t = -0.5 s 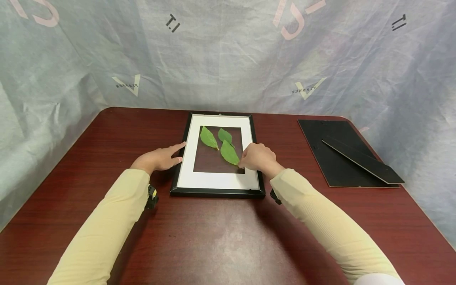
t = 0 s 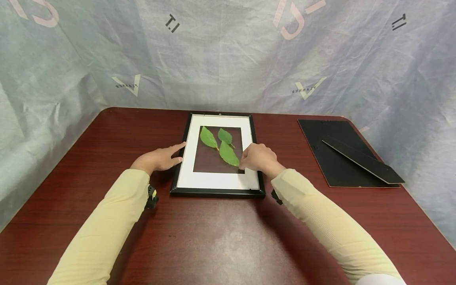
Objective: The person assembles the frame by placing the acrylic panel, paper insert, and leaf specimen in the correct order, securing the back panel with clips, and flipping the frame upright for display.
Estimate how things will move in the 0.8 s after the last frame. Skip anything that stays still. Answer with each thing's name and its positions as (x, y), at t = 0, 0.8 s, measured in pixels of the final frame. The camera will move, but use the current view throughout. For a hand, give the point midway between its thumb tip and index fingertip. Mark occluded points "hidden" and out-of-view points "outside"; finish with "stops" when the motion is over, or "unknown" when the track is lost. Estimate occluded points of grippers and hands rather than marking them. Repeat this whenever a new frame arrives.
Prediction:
right hand: (247, 168) (248, 155)

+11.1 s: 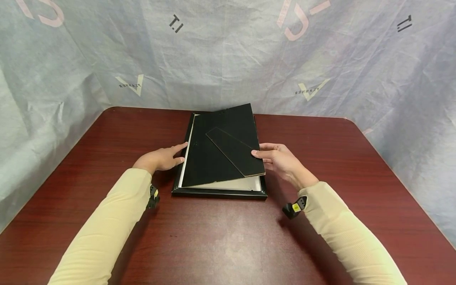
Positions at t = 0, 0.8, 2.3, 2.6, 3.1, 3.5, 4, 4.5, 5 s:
black back panel with stand: (224, 146) (223, 148) (221, 152) (222, 152) (222, 152) (222, 152) (227, 153) (238, 154) (240, 154)
black picture frame: (222, 153) (222, 153) (222, 153) (222, 153) (222, 153) (222, 153) (226, 154) (238, 155) (240, 156)
right hand: (256, 151) (256, 155) (252, 163) (253, 159) (255, 157) (256, 158) (261, 159) (272, 160) (275, 160)

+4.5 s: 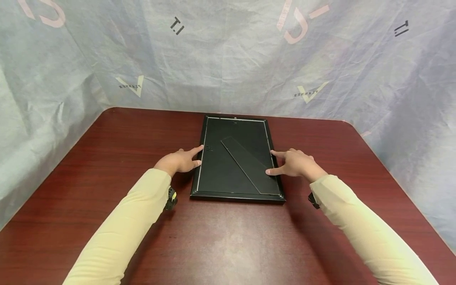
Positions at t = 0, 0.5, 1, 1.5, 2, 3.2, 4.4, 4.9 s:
right hand: (271, 161) (274, 162) (272, 161) (271, 182) (272, 191) (272, 190) (284, 154) (276, 152)

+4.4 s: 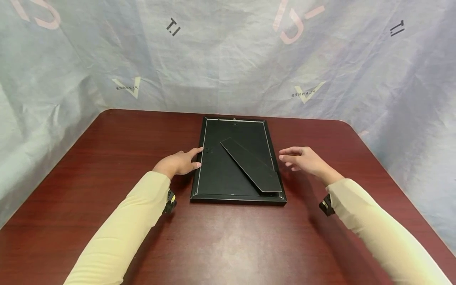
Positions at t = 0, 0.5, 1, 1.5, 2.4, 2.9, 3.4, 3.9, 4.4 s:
right hand: (282, 154) (274, 153) (274, 150) (273, 151) (272, 151) (272, 150) (272, 149) (270, 144) (269, 144)

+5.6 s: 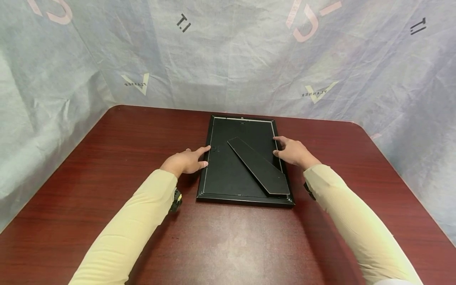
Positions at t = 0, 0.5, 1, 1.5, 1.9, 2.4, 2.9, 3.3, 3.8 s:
right hand: (276, 144) (276, 145) (278, 141) (276, 145) (278, 142) (278, 144) (278, 145) (275, 142) (247, 130)

